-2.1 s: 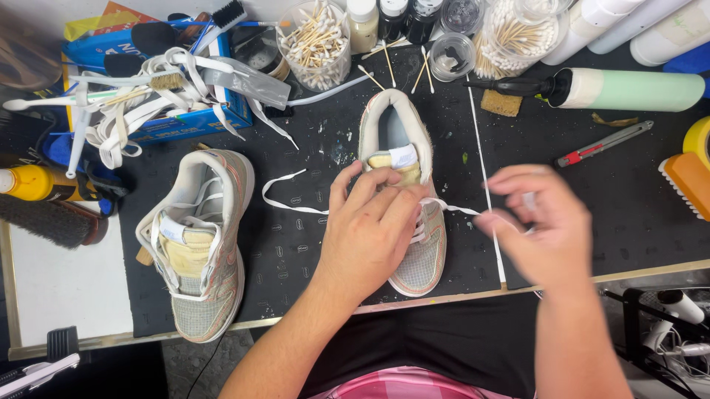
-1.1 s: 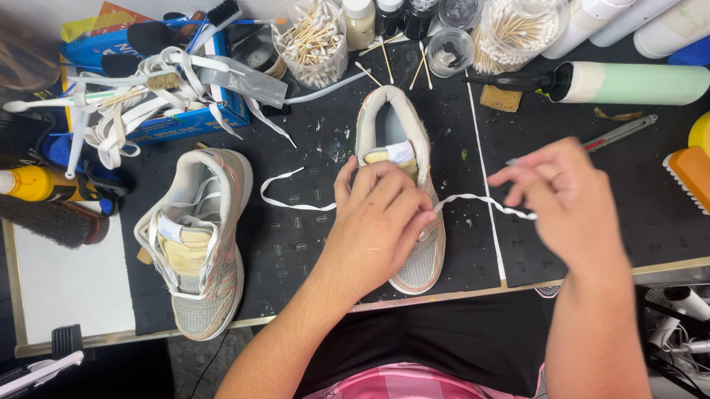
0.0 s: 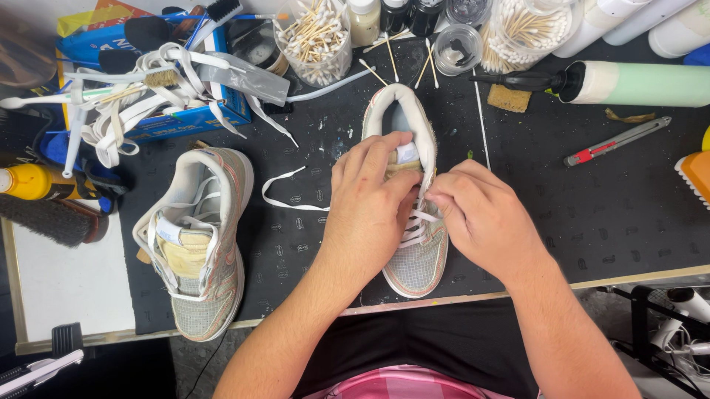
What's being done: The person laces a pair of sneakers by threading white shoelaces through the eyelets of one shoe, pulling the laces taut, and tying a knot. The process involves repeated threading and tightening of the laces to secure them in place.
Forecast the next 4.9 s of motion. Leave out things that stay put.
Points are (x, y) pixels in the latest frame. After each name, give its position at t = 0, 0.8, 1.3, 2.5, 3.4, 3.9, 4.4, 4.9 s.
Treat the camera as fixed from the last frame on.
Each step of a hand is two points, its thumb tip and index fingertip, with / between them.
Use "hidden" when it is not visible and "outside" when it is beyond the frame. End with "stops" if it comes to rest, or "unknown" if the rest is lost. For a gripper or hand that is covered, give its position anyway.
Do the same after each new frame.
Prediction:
white shoelace: (417, 219) (407, 210) (408, 214) (415, 217) (405, 215) (399, 223) stops
left hand: (411, 199)/(418, 182) (66, 152)/(80, 154) (195, 140)/(164, 117) (422, 174)/(408, 168) (412, 164)/(411, 144) (402, 157)/(404, 127) (402, 159)/(406, 133) (404, 156)/(403, 113)
right hand: (435, 195)/(438, 184) (433, 183)/(430, 168) (437, 201)/(421, 184) (434, 197)/(438, 191) (417, 211)/(413, 192) (403, 214)/(410, 209) (405, 211)/(409, 201) (405, 217)/(413, 207)

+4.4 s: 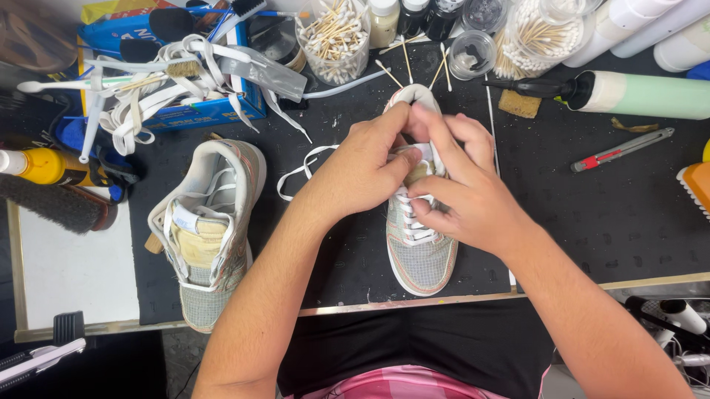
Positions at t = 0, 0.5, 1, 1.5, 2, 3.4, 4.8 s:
left hand: (417, 155)/(421, 130) (418, 152)/(418, 112) (420, 152)/(422, 104) (423, 163)/(433, 107) (431, 163)/(432, 108) (392, 217)/(401, 197) (408, 183)/(407, 174)
right hand: (415, 206)/(421, 196) (416, 212)/(424, 202) (409, 215)/(414, 204) (406, 208)/(409, 200) (409, 213)/(410, 196) (429, 213)/(426, 194) (437, 208)/(430, 177)

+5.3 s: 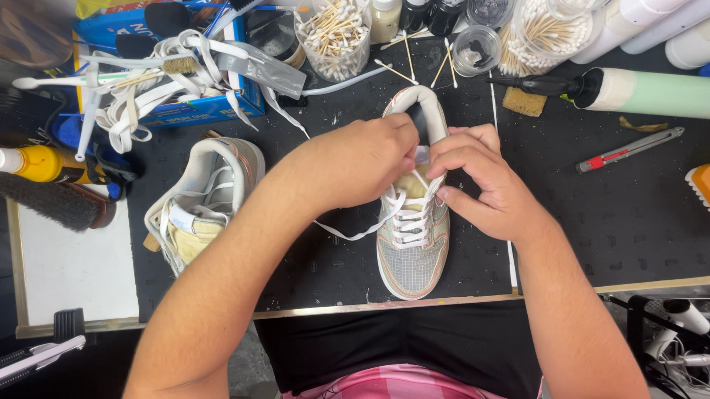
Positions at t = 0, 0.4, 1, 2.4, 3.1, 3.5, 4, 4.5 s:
grey and pink sneaker: (414, 193) (414, 191) (416, 190) (418, 199) (420, 181) stops
white shoelace: (410, 213) (411, 210) (407, 201) (422, 214) (413, 195) (417, 193) (411, 196) (410, 198)
left hand: (411, 167)/(403, 154) (420, 158)/(419, 133) (400, 160)/(403, 147) (408, 225)/(396, 216) (358, 152)/(359, 129) (286, 195)/(293, 180) (390, 194)/(381, 173) (389, 198)/(381, 191)
right hand: (441, 195)/(432, 175) (437, 196)/(432, 171) (403, 213)/(413, 206) (443, 214)/(450, 190) (458, 191)/(458, 173) (449, 190)/(447, 166) (424, 190)/(425, 173) (422, 193)/(425, 179)

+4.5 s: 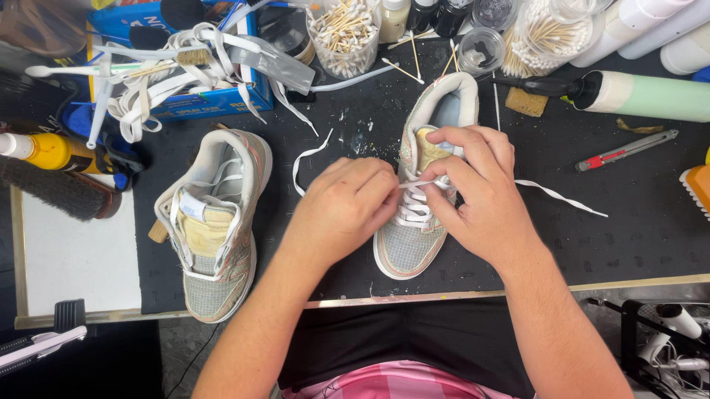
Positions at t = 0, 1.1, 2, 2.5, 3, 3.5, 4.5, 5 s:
grey and pink sneaker: (426, 177) (430, 187) (435, 184) stops
white shoelace: (415, 195) (433, 205) (433, 205) (425, 195) (430, 202) stops
left hand: (395, 195)/(388, 188) (439, 274)/(374, 199) (442, 265)/(395, 196) (317, 232)/(317, 215) (211, 220)/(213, 203) (373, 192)/(372, 181) (407, 193)/(416, 166) (417, 178)/(426, 153)
right hand: (426, 191)/(430, 177) (407, 164)/(414, 146) (408, 193)/(428, 170) (426, 200)/(419, 170) (458, 196)/(457, 184) (462, 192)/(455, 178) (434, 181)/(433, 167) (431, 177)/(432, 165)

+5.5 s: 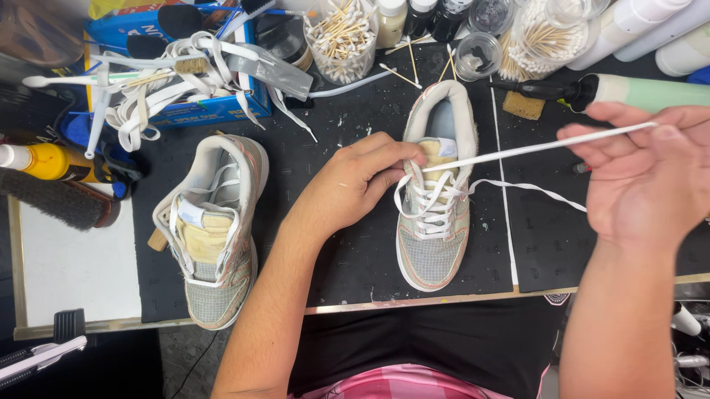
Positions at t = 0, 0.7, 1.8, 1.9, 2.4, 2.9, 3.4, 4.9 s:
white shoelace: (434, 199) (437, 197) (433, 197) (432, 196) (437, 197) (439, 203) (441, 227) (439, 196)
left hand: (405, 177)/(423, 156) (414, 188)/(431, 170) (414, 186)/(414, 174) (415, 187)/(416, 174) (427, 186)/(433, 169) (442, 184)/(439, 176) (459, 182)/(462, 157) (458, 160)/(462, 141)
right hand: (657, 131)/(647, 128) (526, 168)/(535, 157) (489, 128)/(487, 130) (490, 122)/(488, 126) (493, 136)/(509, 124) (469, 170)/(474, 148) (467, 173)/(467, 144) (485, 142)/(488, 135)

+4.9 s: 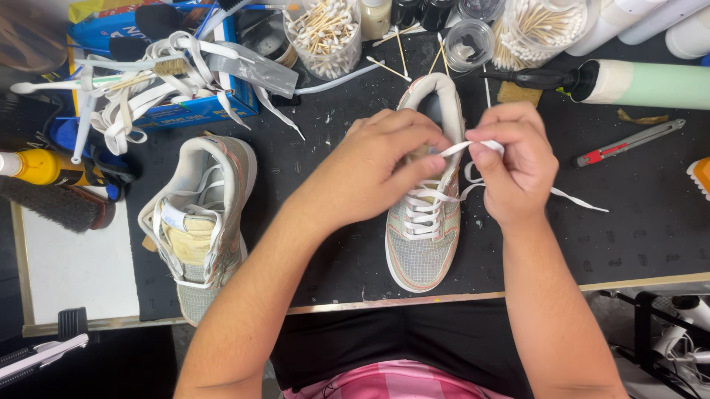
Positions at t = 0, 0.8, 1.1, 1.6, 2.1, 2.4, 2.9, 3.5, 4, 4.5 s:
white shoelace: (424, 203) (422, 200) (428, 201) (440, 198) (450, 208) (438, 207) (435, 206) (429, 207) (424, 201) (419, 203)
left hand: (439, 166)/(445, 145) (312, 179)/(251, 131) (400, 213)/(404, 188) (435, 197)/(433, 187) (448, 203)/(439, 200) (438, 191)/(438, 182) (434, 183)/(436, 171) (431, 180)/(434, 170) (212, 60)/(226, 63) (187, 40)/(196, 40)
right hand: (472, 144)/(476, 136) (605, 208)/(613, 211) outside outside unknown

